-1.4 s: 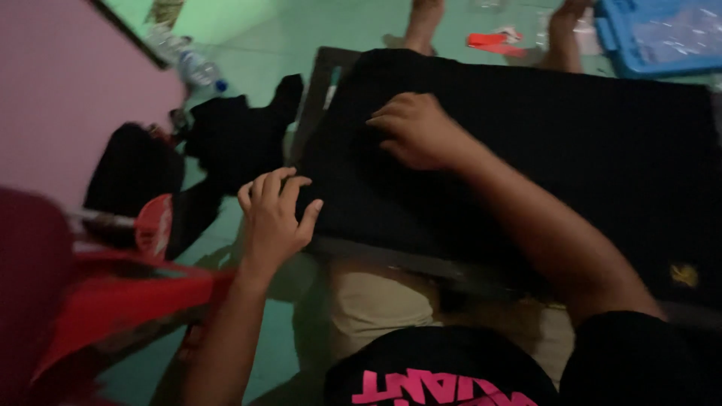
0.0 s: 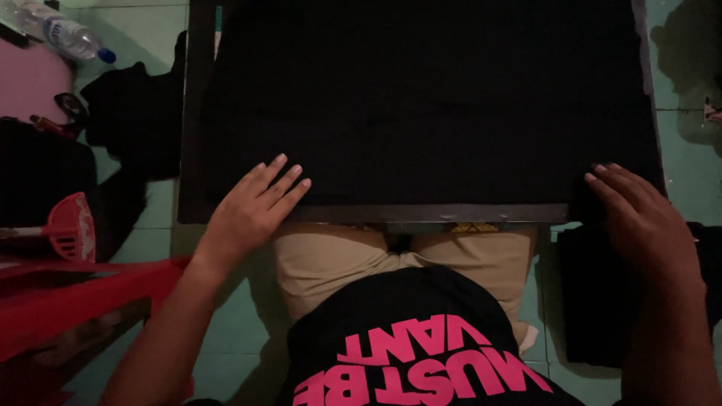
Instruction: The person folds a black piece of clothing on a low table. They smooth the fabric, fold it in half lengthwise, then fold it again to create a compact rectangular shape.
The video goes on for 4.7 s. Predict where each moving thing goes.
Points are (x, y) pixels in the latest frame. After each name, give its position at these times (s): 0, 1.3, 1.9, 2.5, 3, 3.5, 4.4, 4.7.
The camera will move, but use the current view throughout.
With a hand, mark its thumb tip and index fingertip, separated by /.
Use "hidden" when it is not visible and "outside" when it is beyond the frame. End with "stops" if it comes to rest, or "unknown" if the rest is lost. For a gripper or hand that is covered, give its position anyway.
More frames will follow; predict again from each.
left hand: (280, 197)/(307, 184) (247, 232)/(297, 209) (295, 177)/(284, 126) (418, 49)/(419, 0) (482, 48)/outside (511, 49)/outside (379, 34)/outside (363, 6)/outside
right hand: (616, 224)/(592, 176) (631, 234)/(606, 201) (554, 200)/(570, 136) (552, 25)/outside (546, 19)/outside (560, 11)/outside (567, 13)/outside (582, 10)/outside

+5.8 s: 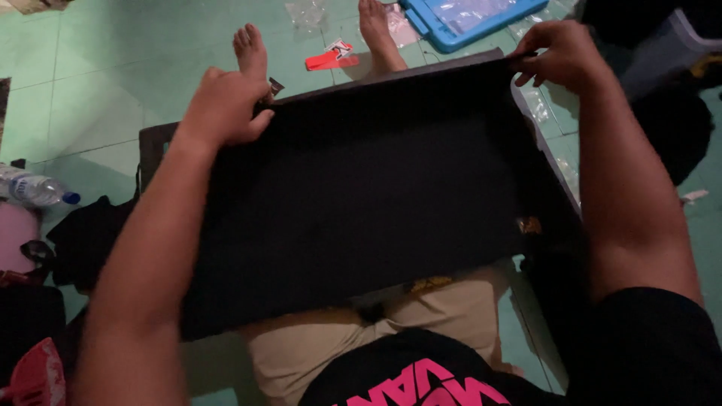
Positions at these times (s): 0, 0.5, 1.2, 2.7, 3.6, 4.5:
black T-shirt with gold label: (361, 192) (366, 230) (370, 228) (353, 229) (350, 227) (361, 237)
left hand: (268, 114)/(269, 101) (286, 232)/(281, 222) (295, 246)/(292, 244) (234, 262)/(225, 249) (179, 224)/(173, 205) (164, 224)/(165, 215)
right hand: (512, 65)/(519, 58) (566, 153)/(562, 141) (571, 184)/(567, 176) (393, 199)/(397, 185) (230, 195)/(227, 182) (257, 339)/(251, 319)

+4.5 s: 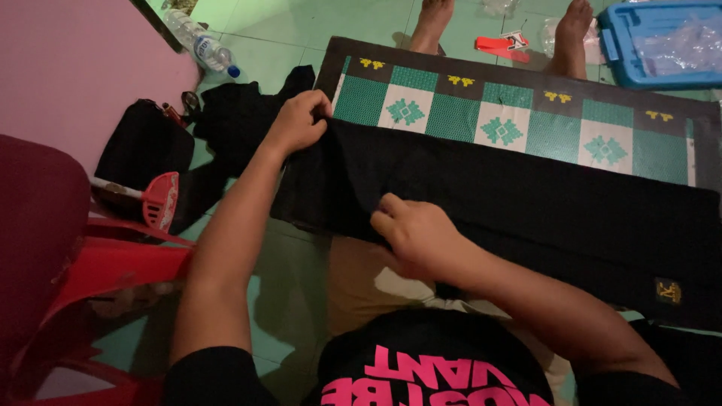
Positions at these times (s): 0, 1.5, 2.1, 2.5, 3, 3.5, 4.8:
black T-shirt with gold label: (491, 214) (491, 222) (488, 219) (482, 205) (487, 216) (492, 214) (468, 211)
left hand: (324, 122)/(330, 115) (319, 124)/(328, 122) (322, 135)/(331, 128) (330, 118)/(332, 115) (323, 115)/(330, 108) (318, 118)/(328, 122) (288, 210)/(281, 203)
right hand: (378, 250)/(381, 231) (370, 260)/(360, 249) (387, 239)/(375, 220) (477, 67)/(469, 67) (396, 179)/(392, 168) (354, 261)/(346, 257) (334, 117)/(329, 107)

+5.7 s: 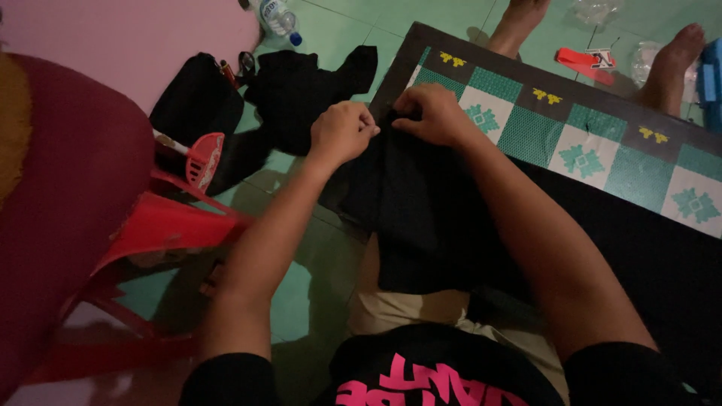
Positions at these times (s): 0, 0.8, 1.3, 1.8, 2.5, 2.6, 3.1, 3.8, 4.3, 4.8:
black T-shirt with gold label: (541, 237) (541, 238) (569, 242) (576, 246) (562, 241) (564, 242) (563, 242) (552, 238) (552, 238) (560, 239)
left hand: (372, 128)/(371, 128) (381, 130)/(382, 117) (490, 240)/(494, 214) (511, 234)/(510, 233) (499, 230)/(508, 228) (496, 228)/(506, 224) (499, 228)/(511, 224) (511, 248)/(525, 220) (503, 241)/(529, 215) (520, 232)/(522, 230)
right hand: (395, 125)/(397, 111) (455, 144)/(460, 132) (686, 318)/(701, 290) outside outside outside outside outside (716, 305)/outside (643, 287)/(644, 287)

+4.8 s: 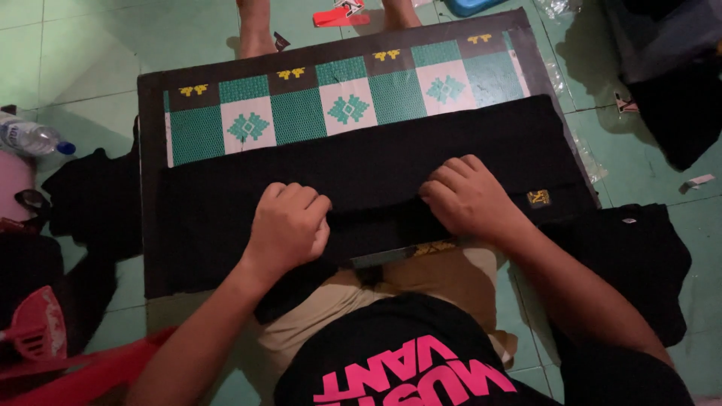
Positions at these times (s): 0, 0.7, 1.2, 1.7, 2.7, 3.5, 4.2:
left hand: (319, 215)/(320, 212) (368, 217)/(369, 208) (379, 205)/(376, 211) (410, 188)/(397, 182) (440, 190)/(414, 132) (256, 212)/(239, 181) (155, 201)/(165, 183)
right hand: (422, 198)/(429, 194) (561, 195)/(545, 168) (585, 176)/(582, 167) (562, 168)/(564, 140) (457, 185)/(465, 112) (422, 196)/(428, 126) (179, 275)/(170, 254)

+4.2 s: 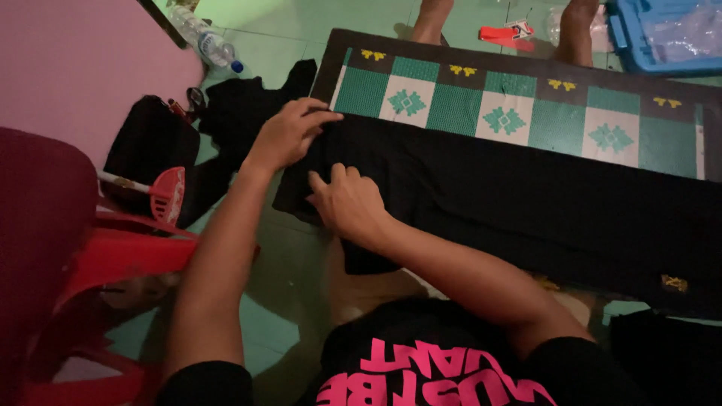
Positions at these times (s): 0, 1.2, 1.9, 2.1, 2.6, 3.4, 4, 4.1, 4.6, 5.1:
left hand: (320, 130)/(335, 119) (332, 231)/(320, 237) (317, 250)/(307, 259) (329, 264)/(318, 271) (329, 238)/(326, 235) (335, 172)/(326, 110) (309, 212)/(326, 184) (314, 248)/(333, 241) (319, 265)/(331, 258) (302, 246)/(319, 246)
right hand: (312, 197)/(313, 177) (423, 260)/(424, 247) (410, 285)/(411, 273) (408, 287)/(412, 278) (402, 288)/(414, 279) (371, 214)/(380, 137) (380, 249)/(364, 183) (398, 273)/(378, 235) (417, 279)/(404, 265) (421, 259)/(416, 249)

